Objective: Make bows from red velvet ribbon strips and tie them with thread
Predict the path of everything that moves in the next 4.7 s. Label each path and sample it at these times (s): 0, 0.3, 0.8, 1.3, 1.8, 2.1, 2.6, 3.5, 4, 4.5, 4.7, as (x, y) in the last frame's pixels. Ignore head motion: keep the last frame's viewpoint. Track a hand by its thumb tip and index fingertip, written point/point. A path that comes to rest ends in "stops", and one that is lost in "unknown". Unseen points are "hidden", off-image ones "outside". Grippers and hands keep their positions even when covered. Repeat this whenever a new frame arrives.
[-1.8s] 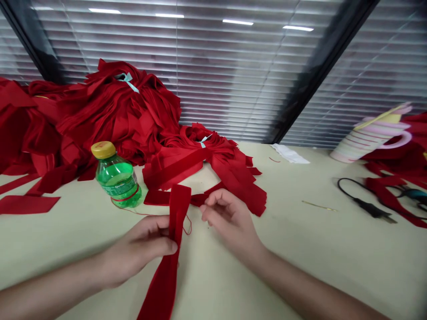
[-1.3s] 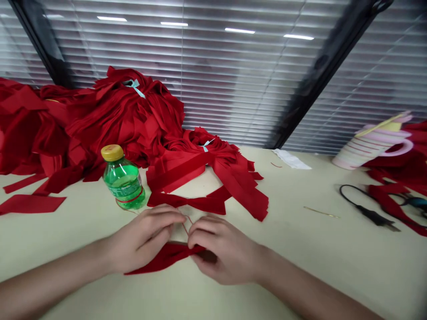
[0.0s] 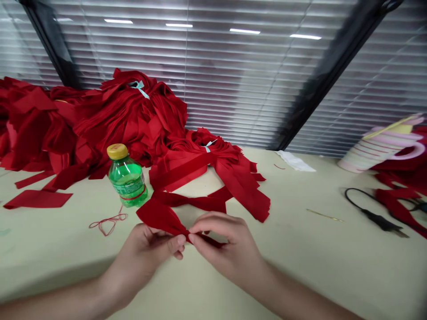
red velvet ribbon strip: (186, 235) (185, 234) (184, 240) (181, 236) (183, 235) (182, 234) (182, 242) (177, 246) (177, 245) (177, 239) (178, 237)
left hand: (188, 238)/(186, 243) (185, 241)/(185, 235) (186, 245)/(183, 249) (182, 243)/(181, 246) (178, 243)/(191, 235) (177, 240)/(189, 240) (180, 246)/(180, 248) (173, 249)/(179, 255) (171, 245)/(173, 253) (172, 244)/(180, 246) (172, 241)/(180, 240)
right hand: (194, 234)/(192, 239) (197, 237)/(190, 238) (193, 238)/(190, 246) (184, 239)/(181, 246) (182, 243)/(174, 246) (182, 243)/(181, 244) (182, 248)/(182, 248) (178, 252)/(178, 252) (177, 255)/(178, 257) (176, 240)/(177, 248) (177, 237)/(179, 248)

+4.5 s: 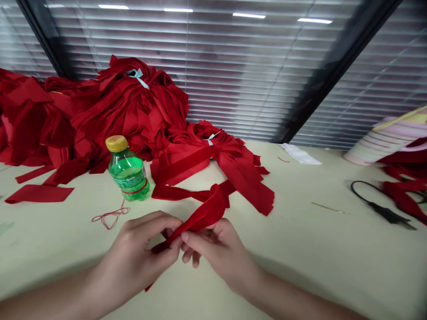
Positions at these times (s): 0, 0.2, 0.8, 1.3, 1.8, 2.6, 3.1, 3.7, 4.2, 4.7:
red velvet ribbon strip: (181, 233) (182, 231) (189, 231) (188, 244) (187, 239) (188, 242) (179, 221) (184, 227) (182, 237) (186, 228)
left hand: (176, 237)/(184, 240) (176, 235)/(184, 234) (179, 244)/(198, 238) (187, 246)/(190, 247) (188, 244)/(196, 246) (182, 245)/(189, 247) (180, 221)/(179, 221) (180, 237)/(184, 241) (175, 241)/(177, 253) (171, 226)/(158, 233)
right hand: (180, 234)/(181, 242) (181, 231)/(183, 241) (189, 237)/(184, 241) (196, 250)/(190, 249) (186, 249)/(190, 246) (195, 252)/(189, 252) (199, 228)/(197, 227) (192, 221)/(194, 221) (188, 241)/(184, 238) (198, 238)/(203, 231)

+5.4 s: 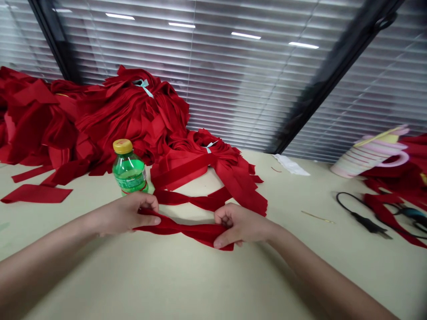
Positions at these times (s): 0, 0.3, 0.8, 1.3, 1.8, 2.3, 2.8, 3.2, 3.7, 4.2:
red velvet ribbon strip: (183, 230) (183, 235) (180, 235) (182, 245) (183, 256) (184, 238) (177, 248) (178, 261) (195, 225) (187, 238)
red thread strand: hidden hidden hidden hidden hidden (176, 236) (171, 229) (171, 236) (176, 311) hidden
left hand: (164, 219)/(154, 219) (160, 225)/(151, 224) (175, 233)/(178, 232) (175, 241)/(173, 256) (178, 257)/(167, 268) (180, 235)/(171, 247) (165, 215)/(163, 224) (175, 213)/(166, 222) outside unknown
right hand: (213, 248)/(224, 232) (215, 260)/(230, 232) (185, 240)/(186, 234) (179, 243)/(185, 249) (201, 247)/(197, 266) (199, 250)/(190, 247) (186, 255)/(185, 249) (187, 252)/(182, 259) (199, 227)/(196, 225) (190, 246)/(187, 234)

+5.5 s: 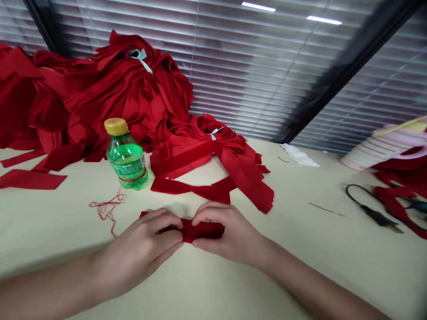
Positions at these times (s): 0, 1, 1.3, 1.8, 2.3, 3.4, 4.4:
right hand: (196, 239)/(194, 231) (200, 224)/(196, 223) (198, 225)/(194, 226) (198, 225)/(193, 228) (195, 235)/(189, 235) (195, 239)/(190, 246) (205, 246)/(194, 247)

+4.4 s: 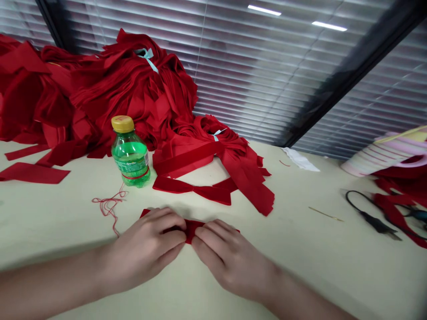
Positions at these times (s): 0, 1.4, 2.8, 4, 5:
left hand: (184, 239)/(189, 246) (177, 255)/(191, 246) (179, 241)/(188, 248) (183, 238)/(191, 246) (189, 242)/(192, 249)
right hand: (205, 245)/(194, 246) (201, 226)/(191, 229) (200, 224)/(193, 228) (201, 223)/(198, 228) (197, 245)/(192, 238)

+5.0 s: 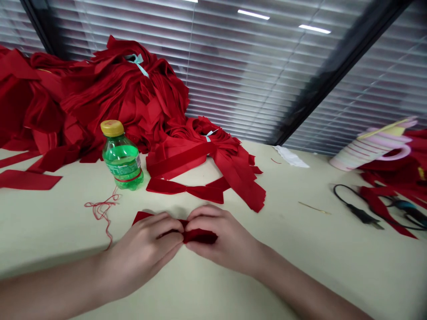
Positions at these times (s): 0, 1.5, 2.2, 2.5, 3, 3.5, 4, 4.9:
left hand: (181, 240)/(185, 248) (182, 241)/(189, 233) (179, 241)/(186, 235) (178, 239)/(187, 242) (180, 238)/(186, 242) (182, 232)/(186, 239) (183, 230)/(187, 239) (181, 232)/(179, 241)
right hand: (190, 243)/(184, 237) (186, 239)/(181, 231) (198, 230)/(190, 230) (195, 232)/(187, 237) (190, 232)/(185, 238) (191, 234)/(185, 244) (194, 235)/(184, 240) (191, 236)/(186, 237)

